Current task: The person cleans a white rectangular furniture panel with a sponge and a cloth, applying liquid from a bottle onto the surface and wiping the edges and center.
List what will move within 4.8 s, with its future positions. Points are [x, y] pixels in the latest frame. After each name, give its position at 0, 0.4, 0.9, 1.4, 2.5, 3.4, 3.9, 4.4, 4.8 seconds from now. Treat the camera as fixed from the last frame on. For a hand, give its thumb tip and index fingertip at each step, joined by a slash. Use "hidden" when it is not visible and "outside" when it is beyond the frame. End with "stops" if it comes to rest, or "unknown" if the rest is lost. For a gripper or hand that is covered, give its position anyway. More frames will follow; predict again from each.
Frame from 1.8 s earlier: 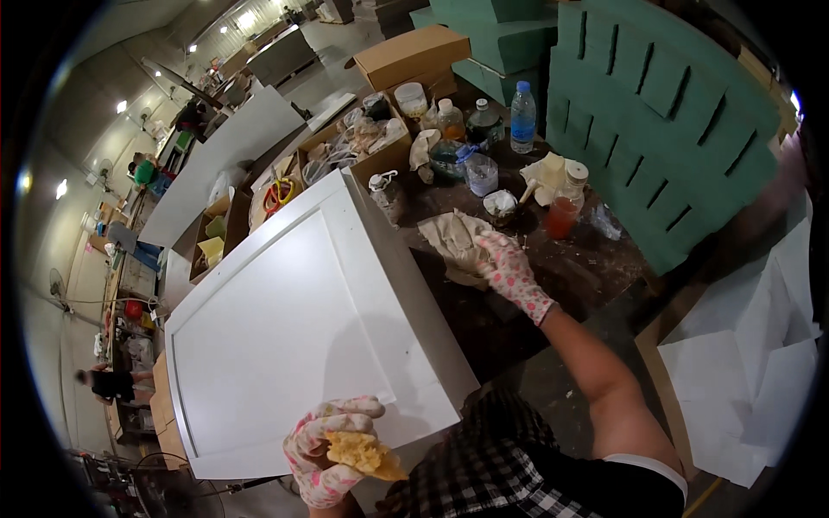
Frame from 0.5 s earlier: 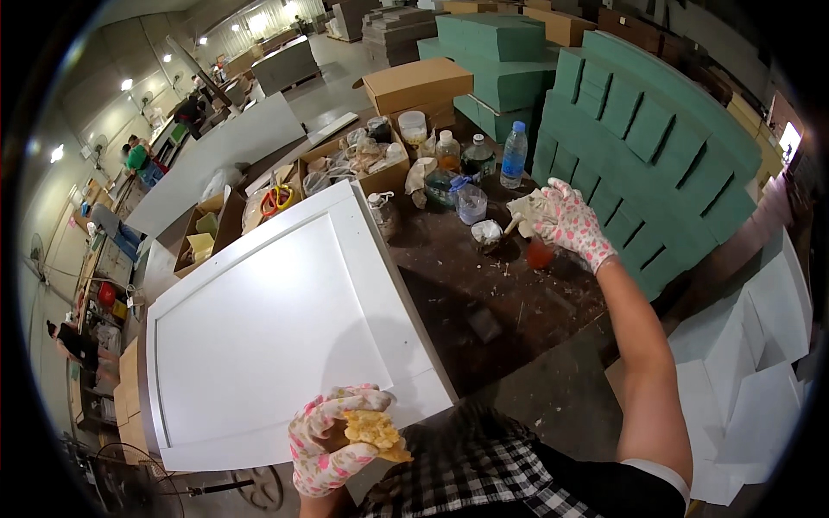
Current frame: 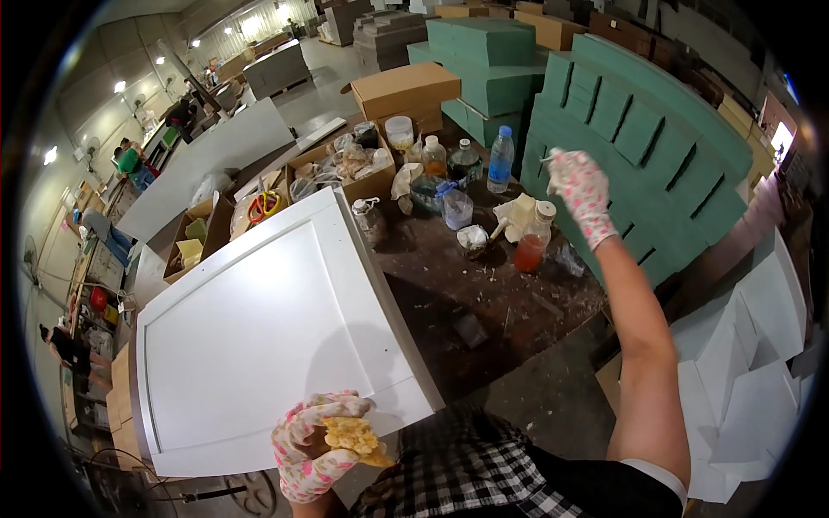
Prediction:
beige cloth: [553, 166] [529, 208] [566, 264] [589, 211] [335, 241] [320, 218] [335, 276] [359, 318] [316, 204]
yellow spongy piece: [356, 439] [354, 440] [358, 436] [364, 435] [403, 449] [409, 448] [404, 448] [406, 452] [407, 458]
white-capped bottle of reddish-orange liquid: [534, 240] [531, 245] [562, 233] [564, 238] [536, 246] stops
left hand: [360, 459]/[349, 404] [360, 460]/[345, 406] [359, 458]/[351, 406] [366, 456]/[357, 402] [409, 465]/[405, 423] [411, 465]/[406, 421] [409, 471]/[401, 427] [408, 470]/[405, 430] [413, 477]/[405, 438]
right hand: [554, 171]/[554, 161] [537, 220]/[532, 203] [603, 258]/[597, 257] [603, 222]/[610, 206] [340, 255]/[328, 251] [312, 225]/[318, 218] [361, 323]/[351, 307] [393, 353]/[365, 327] [313, 204]/[314, 198]

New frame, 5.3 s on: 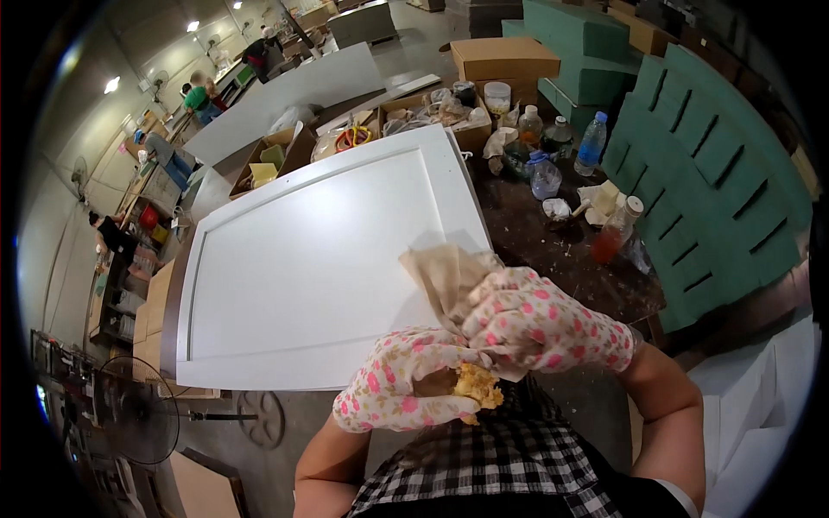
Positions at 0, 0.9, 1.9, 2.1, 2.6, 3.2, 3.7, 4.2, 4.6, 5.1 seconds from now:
beige cloth: [448, 278] [458, 241] [374, 299] [364, 300] [353, 299] [422, 286] [392, 282] [411, 285] [410, 284] [423, 279]
yellow spongy piece: [475, 387] [481, 400] [348, 425] [345, 422] [231, 466] hidden hidden [173, 446] [178, 451] [158, 373]
left hand: [473, 412]/[477, 362] [475, 419]/[490, 375] [344, 439]/[355, 404] [343, 441]/[349, 402] [228, 453]/[242, 462] [176, 447]/[179, 457] [185, 453]/[187, 463] [183, 448]/[181, 458] [178, 448]/[173, 456] [160, 365]/[160, 352]
right hand: [489, 363]/[477, 354] [480, 313]/[466, 289] [374, 358]/[372, 331] [354, 375]/[348, 341] [357, 361]/[345, 339] [428, 348]/[438, 321] [403, 345]/[404, 315] [418, 350]/[414, 322] [417, 353]/[417, 325] [425, 344]/[436, 318]

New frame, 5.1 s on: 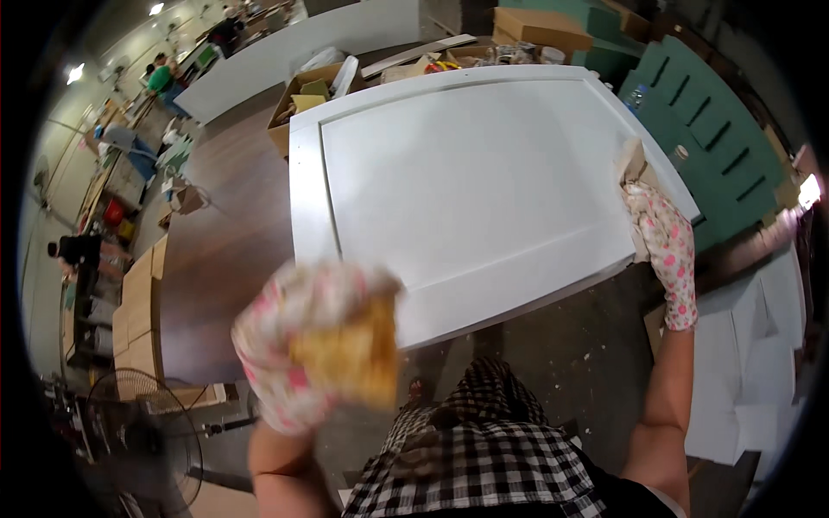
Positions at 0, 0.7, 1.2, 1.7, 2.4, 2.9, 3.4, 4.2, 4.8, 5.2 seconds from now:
beige cloth: [635, 171] [462, 260] [413, 261] [581, 182] [670, 195] [627, 141] [550, 86] [683, 164] [538, 84] [554, 70]
yellow spongy piece: [350, 355] [400, 166] [396, 164] [383, 173] [330, 174] [616, 236] [598, 254] [631, 271] [610, 246] [621, 267]
white cabinet door panel: [479, 184] [479, 184] [479, 184] [479, 184] [479, 184] [479, 184] [484, 176] [581, 155] [459, 191] [479, 195]
left hand: [352, 332]/[360, 290] [394, 185]/[402, 159] [395, 182]/[407, 157] [380, 188]/[388, 158] [328, 179]/[327, 155] [628, 259]/[603, 214] [606, 267]/[588, 228] [631, 288]/[626, 245] [622, 261]/[597, 222] [625, 282]/[609, 235]
right hand: [643, 224]/[644, 203] [438, 330]/[442, 309] [390, 335]/[384, 307] [605, 202]/[612, 172] [677, 183]/[675, 186] [649, 201]/[633, 177] [545, 71]/[535, 69] [700, 157]/[683, 154] [546, 78]/[543, 78] [552, 67]/[547, 59]

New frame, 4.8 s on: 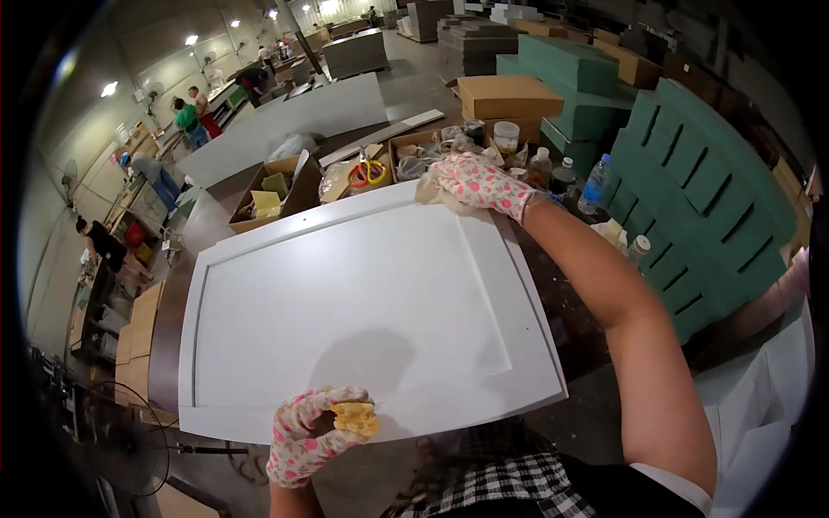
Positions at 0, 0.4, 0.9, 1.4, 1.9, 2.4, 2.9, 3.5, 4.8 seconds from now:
beige cloth: [438, 192] [457, 172] [512, 212] [565, 293] outside [333, 362] [360, 381] [387, 419] [414, 401]
yellow spongy piece: [355, 420] [371, 440] [354, 384] [281, 295] [229, 302] [202, 354] [225, 313] [215, 308] [304, 375]
white cabinet door panel: [350, 308] [365, 315] [363, 300] [388, 334] [272, 391] [241, 345] [273, 336] [292, 349] [371, 323]
left hand: [363, 437]/[355, 393] [374, 453]/[366, 408] [360, 400]/[346, 354] [282, 312]/[280, 282] [231, 328]/[233, 289] [200, 363]/[204, 341] [224, 323]/[231, 304] [212, 318]/[220, 297] [301, 393]/[303, 352]
right hand: [444, 185]/[448, 182] [451, 170]/[452, 158] [494, 202]/[488, 174] [546, 275]/[543, 246] [397, 517]/[399, 472] [321, 360]/[288, 325] [368, 390]/[346, 363] [386, 437]/[370, 386] [430, 386]/[419, 355]

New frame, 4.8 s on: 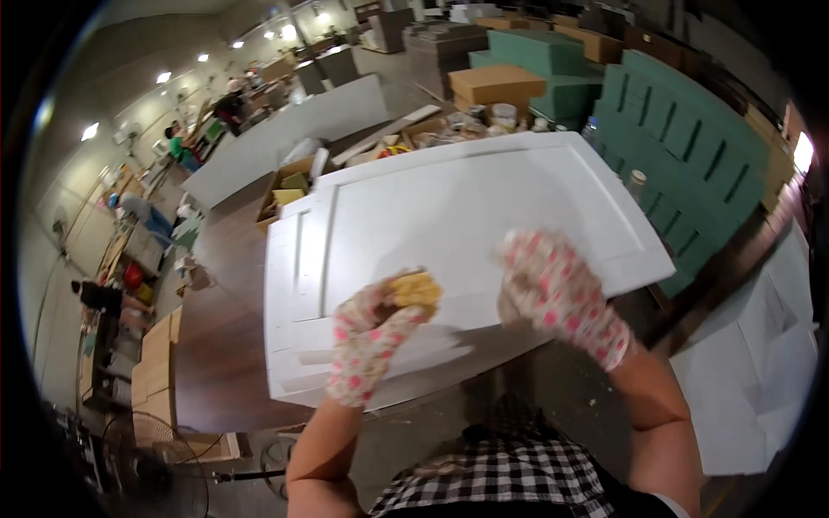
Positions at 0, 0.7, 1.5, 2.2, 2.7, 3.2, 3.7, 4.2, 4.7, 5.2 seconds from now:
beige cloth: [516, 295] [632, 233] [632, 214] [618, 217] [562, 239] [572, 236] [595, 229] [682, 261] [654, 263] [654, 232]
yellow spongy piece: [414, 291] [425, 310] [420, 267] [453, 271] [469, 261] [494, 259] [591, 348] [661, 293] [724, 258] [719, 276]
left hand: [415, 308]/[407, 272] [426, 325]/[421, 288] [433, 281]/[415, 254] [460, 287]/[443, 254] [470, 278]/[462, 248] [498, 277]/[491, 246] [590, 345]/[599, 333] [657, 279]/[660, 290] [713, 246]/[718, 255] [689, 243]/[691, 256]
right hand: [526, 277]/[513, 250] [636, 224]/[641, 213] [633, 195]/[638, 174] [628, 205]/[623, 183] [578, 243]/[572, 227] [581, 239]/[577, 219] [602, 231]/[598, 213] [690, 258]/[685, 256] [661, 260]/[655, 260] [658, 229]/[654, 227]

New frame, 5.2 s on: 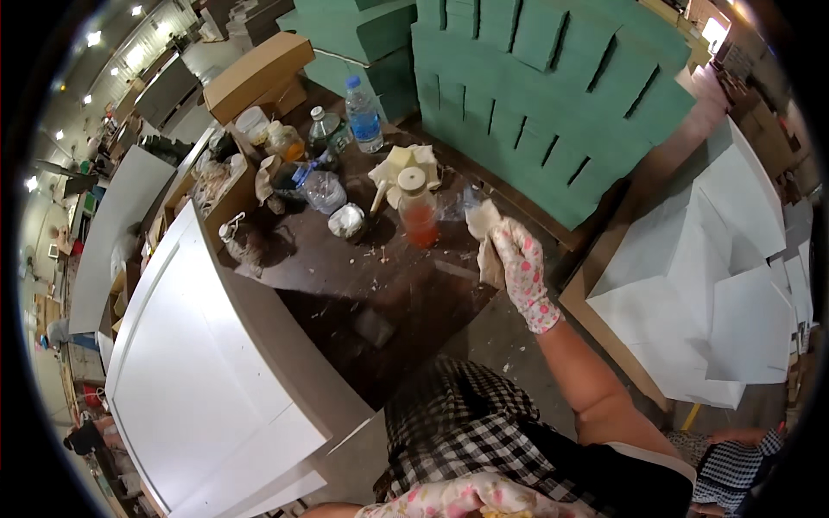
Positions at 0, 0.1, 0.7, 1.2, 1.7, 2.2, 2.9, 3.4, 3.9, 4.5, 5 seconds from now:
beige cloth: [487, 238] [489, 208] [400, 183] [396, 182] [422, 161] [456, 229] [445, 194] [341, 451] outside outside outside
yellow spongy piece: [505, 513] [505, 509] [505, 486] [586, 467] [401, 375] [360, 357] [398, 393] outside outside hidden hidden
white-capped bottle of reddish-orange liquid: [417, 210] [417, 210] [409, 225] [410, 225] [417, 214] [414, 202] [454, 249] [456, 440] outside stops
left hand: [454, 431]/[494, 400] [453, 419]/[493, 391] [479, 441]/[521, 405] [564, 483]/[551, 428] [405, 383]/[391, 361] [362, 359]/[355, 349] [402, 403]/[391, 383] outside outside unknown
right hand: [492, 234]/[488, 227] [497, 202]/[494, 188] [404, 199]/[400, 174] [400, 194]/[397, 173] [429, 153]/[428, 139] [460, 207]/[461, 196] [440, 205]/[431, 184] [333, 452]/[320, 432] outside/[250, 509] outside outside

